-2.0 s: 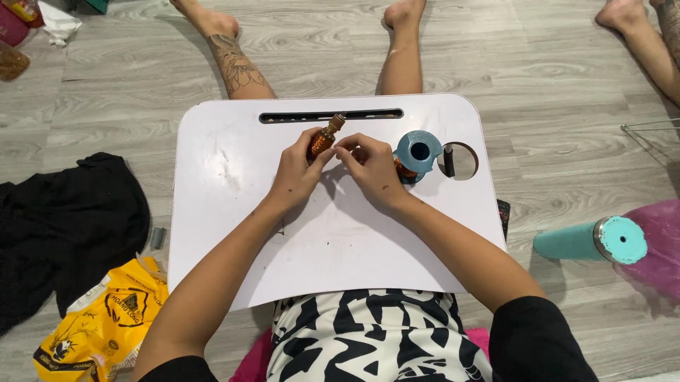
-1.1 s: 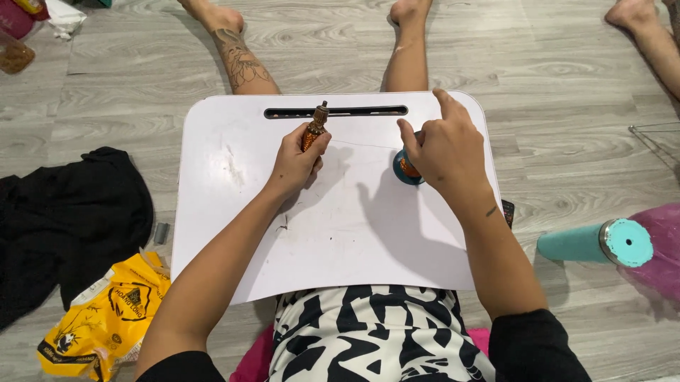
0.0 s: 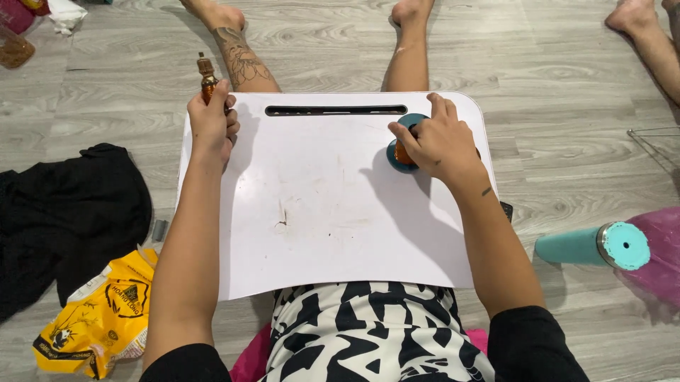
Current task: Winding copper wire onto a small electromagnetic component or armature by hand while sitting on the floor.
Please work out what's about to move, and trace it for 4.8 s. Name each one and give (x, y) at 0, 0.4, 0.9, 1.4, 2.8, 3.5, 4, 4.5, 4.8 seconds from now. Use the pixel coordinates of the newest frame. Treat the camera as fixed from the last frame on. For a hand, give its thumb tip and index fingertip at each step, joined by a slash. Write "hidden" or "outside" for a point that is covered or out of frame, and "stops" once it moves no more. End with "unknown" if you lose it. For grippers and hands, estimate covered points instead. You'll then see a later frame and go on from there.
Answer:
small copper-wound motor armature: (210, 93) (152, 92) (244, 99) (323, 146) (317, 131) (345, 195) (319, 141) (337, 195) (341, 201)
blue spool of copper wire: (406, 146) (434, 123) (440, 113) (455, 118) stops
left hand: (223, 79)/(221, 91) (159, 73)/(164, 88) (263, 94)/(259, 108) (343, 155)/(336, 154) (308, 132)/(299, 114) (342, 192)/(340, 162) (311, 140)/(300, 121) (332, 189)/(333, 161) (338, 198)/(335, 172)
right hand: (399, 120)/(417, 149) (430, 94)/(444, 130) (438, 96)/(458, 106) (343, 160)/(346, 155) (346, 154)/(346, 153) (358, 147)/(358, 147) (349, 169)/(353, 171) (351, 170)/(356, 167) (346, 173)/(349, 173)

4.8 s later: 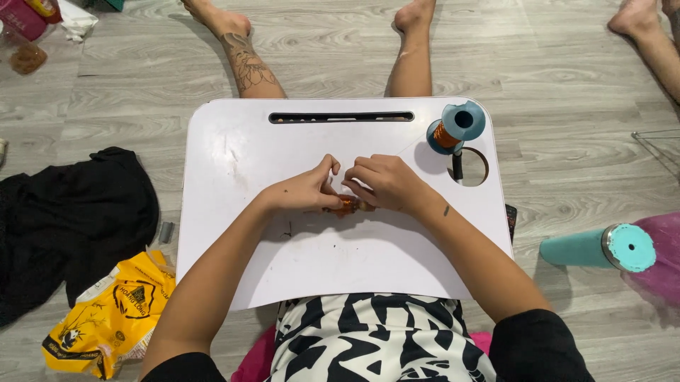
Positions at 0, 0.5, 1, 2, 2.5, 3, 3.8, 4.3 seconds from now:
small copper-wound motor armature: (343, 205) (330, 160) (327, 149) (329, 152) (331, 148) (319, 139) (148, 87) (184, 122)
left hand: (340, 202)/(337, 177) (325, 145)/(342, 150) (342, 145)/(336, 163) (335, 137)/(341, 150) (343, 146)/(345, 153) (333, 144)/(334, 149) (172, 87)/(163, 93) (210, 128)/(205, 127)
right hand: (348, 177)/(351, 178) (348, 170)/(351, 168) (351, 161)/(350, 159) (346, 158)/(346, 159) (354, 156)/(350, 153) (448, 98)/(453, 131) (450, 108)/(474, 140) (447, 109)/(463, 85)

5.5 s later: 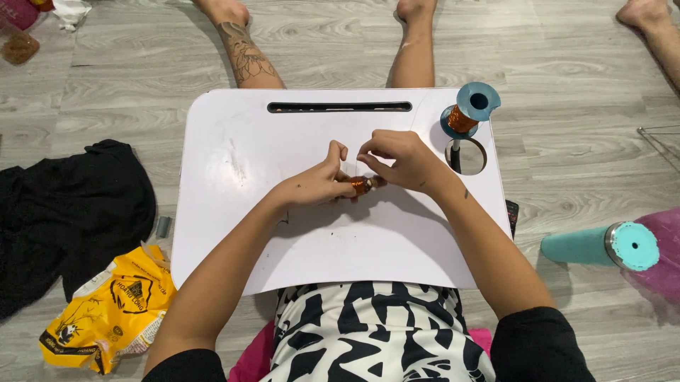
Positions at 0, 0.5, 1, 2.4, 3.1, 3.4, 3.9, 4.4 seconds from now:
small copper-wound motor armature: (354, 188) (337, 162) (355, 189) (328, 143) (329, 142) (330, 151) (323, 138) (332, 163)
left hand: (354, 187)/(348, 160) (333, 168)/(325, 134) (354, 191)/(350, 163) (340, 143)/(334, 158) (341, 138)/(340, 155) (331, 134)/(344, 132) (323, 124)/(333, 121) (333, 147)/(340, 137)
right hand: (363, 153)/(364, 156) (361, 178)/(359, 176) (365, 160)/(365, 161) unknown

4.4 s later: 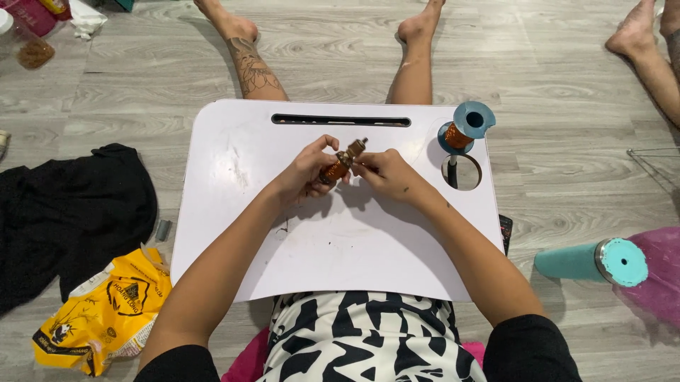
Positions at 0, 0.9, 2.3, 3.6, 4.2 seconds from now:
small copper-wound motor armature: (334, 172) (331, 153) (345, 178) (357, 166) (357, 166)
teal tumbler: (580, 262) (580, 262) (580, 262) (632, 254) (502, 230)
round teal tumbler lid: (624, 262) (624, 262) (624, 262) (677, 255) (545, 213)
left hand: (335, 156)/(341, 147) (348, 154)/(348, 160) (343, 192)/(359, 173) (397, 208)/(435, 170) (535, 289)/(592, 149)
right hand: (357, 168)/(359, 175) (361, 174)/(362, 172) (398, 340)/(382, 334) (597, 241)/outside (517, 249)/(620, 221)

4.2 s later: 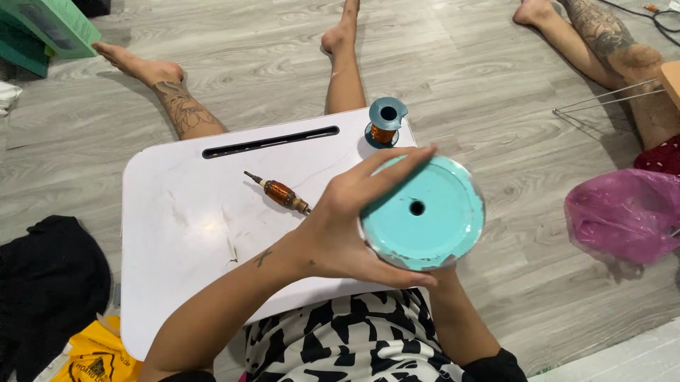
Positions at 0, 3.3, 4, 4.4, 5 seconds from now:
teal tumbler: (409, 228) (375, 297) (361, 250) (363, 247) (442, 231)
round teal tumbler lid: (420, 209) (216, 156) (317, 241) (359, 236) (499, 221)
left hand: (425, 280)/(431, 147) (240, 172)/(208, 133) (337, 314)/(330, 184) (373, 308)/(383, 199) (296, 228)/(307, 167)
right hand: (440, 239)/(507, 196) (332, 365)/(429, 345) (324, 291)/(348, 202) (373, 261)/(412, 194) (498, 227)/(564, 191)

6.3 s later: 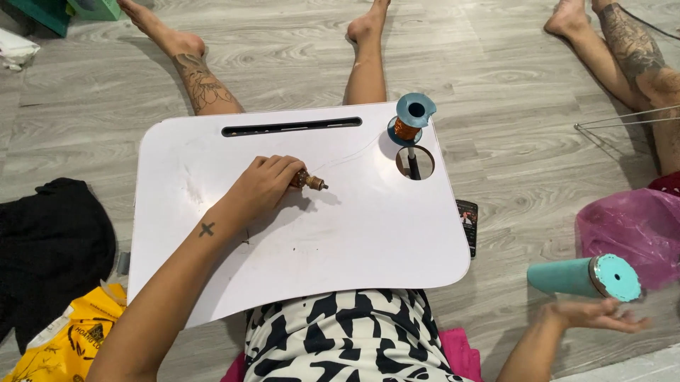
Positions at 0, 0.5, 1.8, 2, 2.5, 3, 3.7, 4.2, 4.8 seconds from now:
small copper-wound motor armature: (295, 177) (284, 153) (245, 120) (235, 114) (171, 115) (16, 135) (284, 160) (296, 196) (279, 161)
left hand: (299, 186)/(303, 166) (298, 157)/(297, 142) (260, 118)/(261, 127) (250, 114)/(251, 123) (185, 107)/(185, 113) (1, 110)/(11, 103) (301, 170)/(305, 156) (297, 204)/(301, 169) (282, 166)/(276, 139)
right hand: (618, 299)/(649, 321) (627, 217)/outside (406, 90)/(421, 118) (395, 95)/(413, 130) (392, 101)/(424, 138) (411, 101)/(435, 135) (312, 169)/(309, 169) (318, 178)/(319, 175) (308, 182)/(306, 181)

